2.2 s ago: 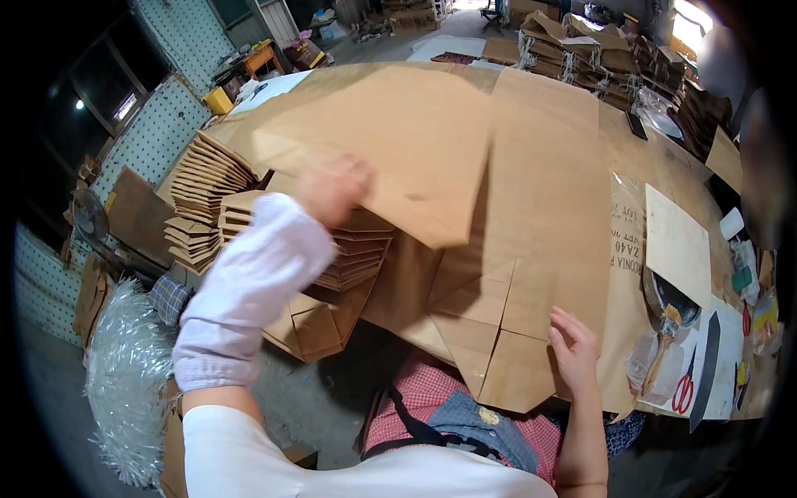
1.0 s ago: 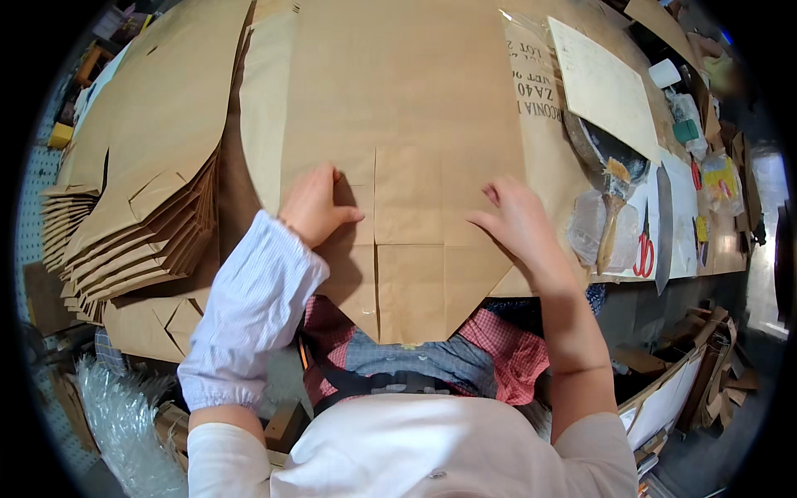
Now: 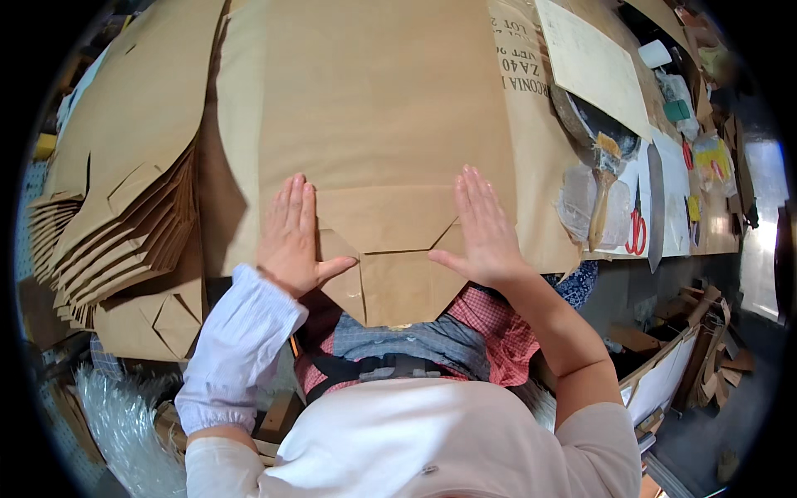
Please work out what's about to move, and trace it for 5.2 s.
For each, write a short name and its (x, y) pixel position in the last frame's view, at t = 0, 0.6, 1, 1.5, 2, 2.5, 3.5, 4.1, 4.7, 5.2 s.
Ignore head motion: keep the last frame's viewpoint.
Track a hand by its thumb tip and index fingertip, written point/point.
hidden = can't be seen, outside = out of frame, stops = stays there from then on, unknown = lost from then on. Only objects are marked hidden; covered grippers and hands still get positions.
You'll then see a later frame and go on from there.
brown paper bag: (386, 106) (386, 98) (385, 95) (370, 99) (383, 102) (369, 78) (389, 61) (394, 54) (368, 68) (359, 83)
wooden-handled glue brush: (604, 178) (604, 178) (604, 178) (604, 178) (604, 178) (604, 178) (622, 186) (631, 149) (627, 155) (391, 210)
left hand: (334, 251)/(310, 182) (345, 179)/(331, 159) (321, 158)/(335, 148) (366, 140)/(362, 132) (376, 278)/(379, 264) (319, 225)/(324, 187) (322, 264)/(328, 222) (325, 276)/(316, 167) (350, 268)/(325, 147) (362, 255)/(342, 150)
right hand: (434, 243)/(449, 180) (463, 179)/(461, 165) (330, 211)/(344, 211) (406, 209)/(402, 199) (439, 235)/(426, 204) (483, 224)/(465, 196) (619, 198)/(620, 176) (632, 151)/(630, 141) (661, 153)/(645, 143) (381, 203)/(378, 204)

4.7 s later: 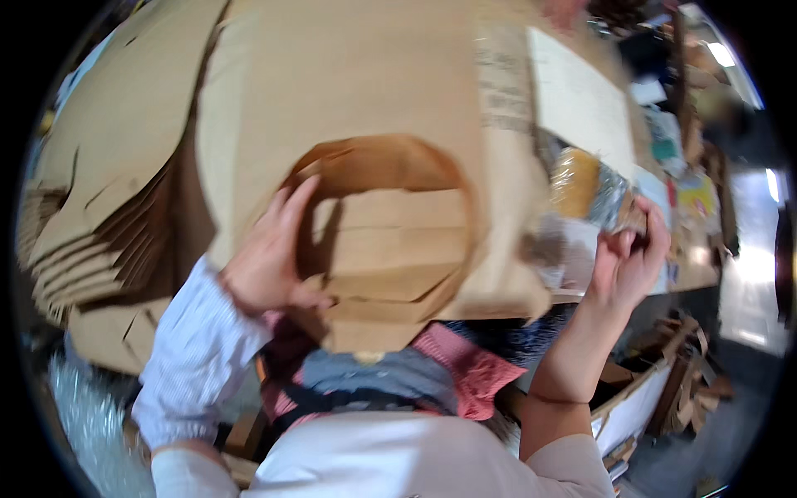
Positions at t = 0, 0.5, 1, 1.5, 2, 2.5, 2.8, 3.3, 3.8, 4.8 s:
brown paper bag: (361, 100) (349, 116) (353, 113) (348, 115) (359, 117) (362, 115) (360, 114) (361, 118) (363, 114) (360, 121)
wooden-handled glue brush: (613, 209) (365, 250) (504, 252) (453, 209) (367, 236) (480, 227) (430, 153) (423, 161) (397, 230) (335, 303)
left hand: (324, 300)/(309, 178) (336, 288)/(325, 183) (322, 284)/(305, 239) (316, 254)/(306, 243) (326, 214)/(309, 211) (326, 208)/(321, 208) (343, 229)/(342, 227) (334, 240)/(314, 191) (326, 236)/(319, 180) (318, 201)/(327, 178)
right hand: (647, 209)/(633, 198) (359, 243)/(355, 243) (488, 248)/(485, 238) (448, 216)/(443, 204) (365, 231)/(367, 237) (494, 214)/(483, 209) (472, 169)/(445, 149) (459, 167)/(432, 153) (429, 212)/(404, 203) (348, 323)/(327, 307)

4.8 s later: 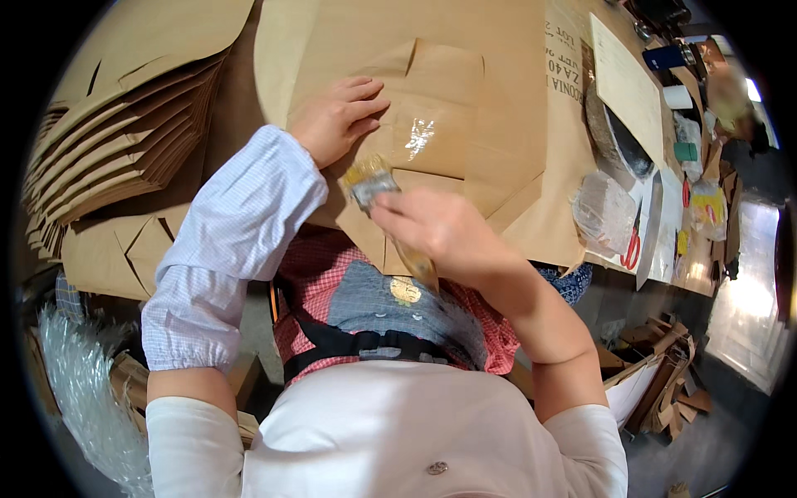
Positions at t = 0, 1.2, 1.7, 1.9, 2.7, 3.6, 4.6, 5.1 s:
brown paper bag: (430, 50) (434, 45) (429, 35) (432, 27) (429, 36) (431, 64) (424, 70) (433, 48)
wooden-handled glue brush: (392, 218) (530, 108) (425, 63) (467, 50) (625, 192) stops
left hand: (370, 120)/(383, 99) (363, 128)/(385, 107) (365, 135)/(369, 116) (369, 133)/(369, 117) (344, 96)/(345, 82) (322, 200)/(361, 180) (372, 119)/(349, 120) (382, 175)/(384, 108)
right hand: (403, 242)/(385, 220) (525, 99)/(522, 102) (421, 65)/(419, 65) (461, 53)/(461, 50) (500, 126)/(496, 116) (500, 239)/(492, 209) (465, 138)/(487, 152) (419, 186)/(452, 130)

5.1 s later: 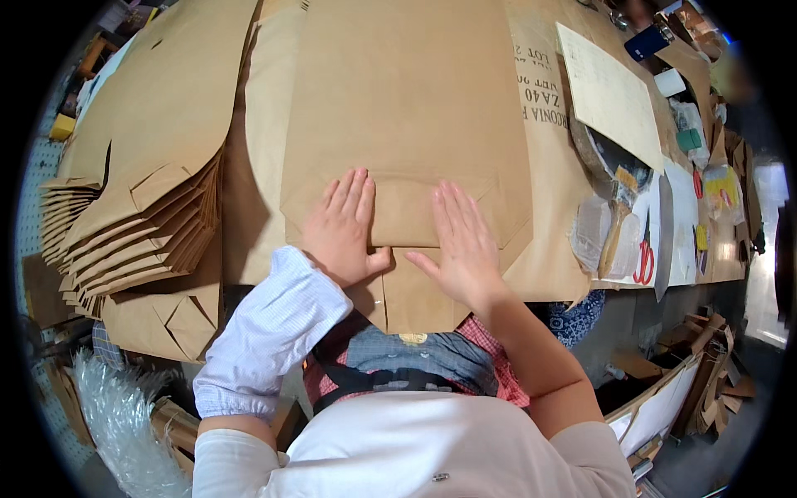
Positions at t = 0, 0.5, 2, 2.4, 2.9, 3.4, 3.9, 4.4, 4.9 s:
brown paper bag: (405, 106) (417, 95) (175, 77) (171, 97) (166, 84) stops
brown paper bag: hidden hidden (399, 87) (406, 67) (415, 60) (426, 60) stops
left hand: (378, 241)/(368, 178) (371, 248)/(333, 171) (143, 156)/(141, 142) (116, 233)/(128, 213) (305, 228)/(287, 195) (299, 219)/(281, 190) stops
right hand: (413, 245)/(436, 187) (408, 249)/(442, 190) (485, 209)/(482, 198) (473, 210)/(474, 204) (475, 207)/(474, 199) (606, 2)/outside (465, 140)/(467, 140) (370, 387)/(346, 354) (373, 388)/(345, 359)

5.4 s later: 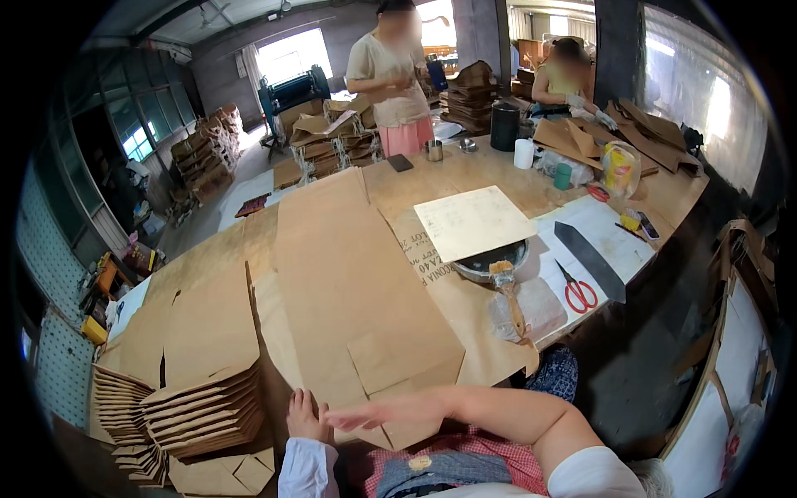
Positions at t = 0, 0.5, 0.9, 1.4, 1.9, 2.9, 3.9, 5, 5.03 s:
brown paper bag: (351, 289) (351, 289) (351, 289) (351, 289) (348, 297) (354, 323) (357, 327) (349, 325) (351, 326)
left hand: (323, 406)/(306, 391) (325, 407)/(307, 393) (326, 406)/(308, 391) (326, 408)/(307, 393) (323, 399)/(313, 389) (347, 408)/(342, 396) (355, 369)/(343, 360) (364, 343)/(361, 343) (369, 348)/(366, 345)
right hand: (364, 421)/(332, 428) (427, 452)/(421, 451) (426, 455)/(421, 452) (437, 443)/(432, 433) (448, 351)/(460, 329) (434, 371)/(415, 353) (408, 348)/(404, 340) (416, 393)/(411, 383) (420, 388)/(418, 377)

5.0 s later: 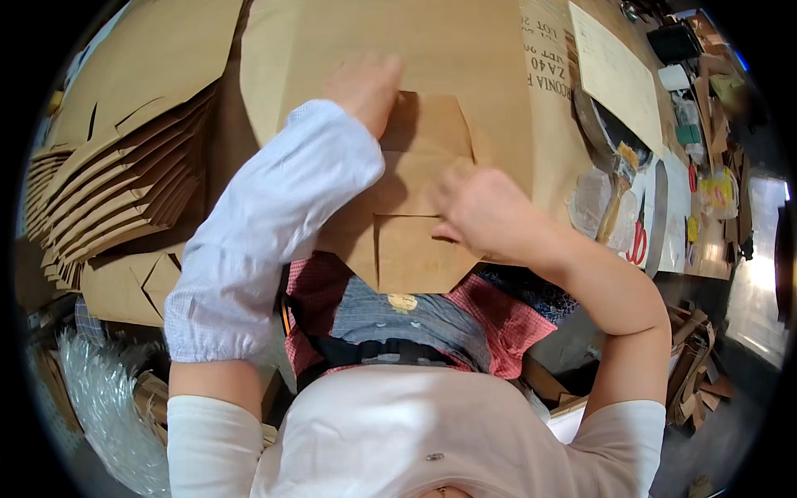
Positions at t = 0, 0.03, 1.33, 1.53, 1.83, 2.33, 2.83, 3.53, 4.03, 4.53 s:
brown paper bag: (408, 68) (410, 71) (415, 64) (422, 69) (437, 56) (450, 42) (447, 42) (420, 66) (415, 67) (423, 71)
wooden-handled glue brush: (619, 184) (619, 184) (619, 184) (619, 184) (619, 184) (653, 159) (647, 169) (415, 147) (512, 200) (427, 189)
left hand: (402, 103)/(397, 99) (408, 114)/(404, 108) (331, 199)/(357, 160) (337, 197)/(357, 166) (355, 185)/(352, 163) (335, 240)/(348, 185) (342, 240)/(357, 130) (371, 227)/(379, 104) (370, 221)/(377, 122) (350, 218)/(340, 182)
right hand: (443, 220)/(444, 201) (451, 214)/(456, 196) (481, 241)/(474, 226) (470, 198)/(480, 194) (538, 199)/(541, 179) (642, 157)/(645, 155) (651, 177)/(649, 165) (405, 139)/(401, 146) (510, 185)/(509, 189) (431, 197)/(421, 176)

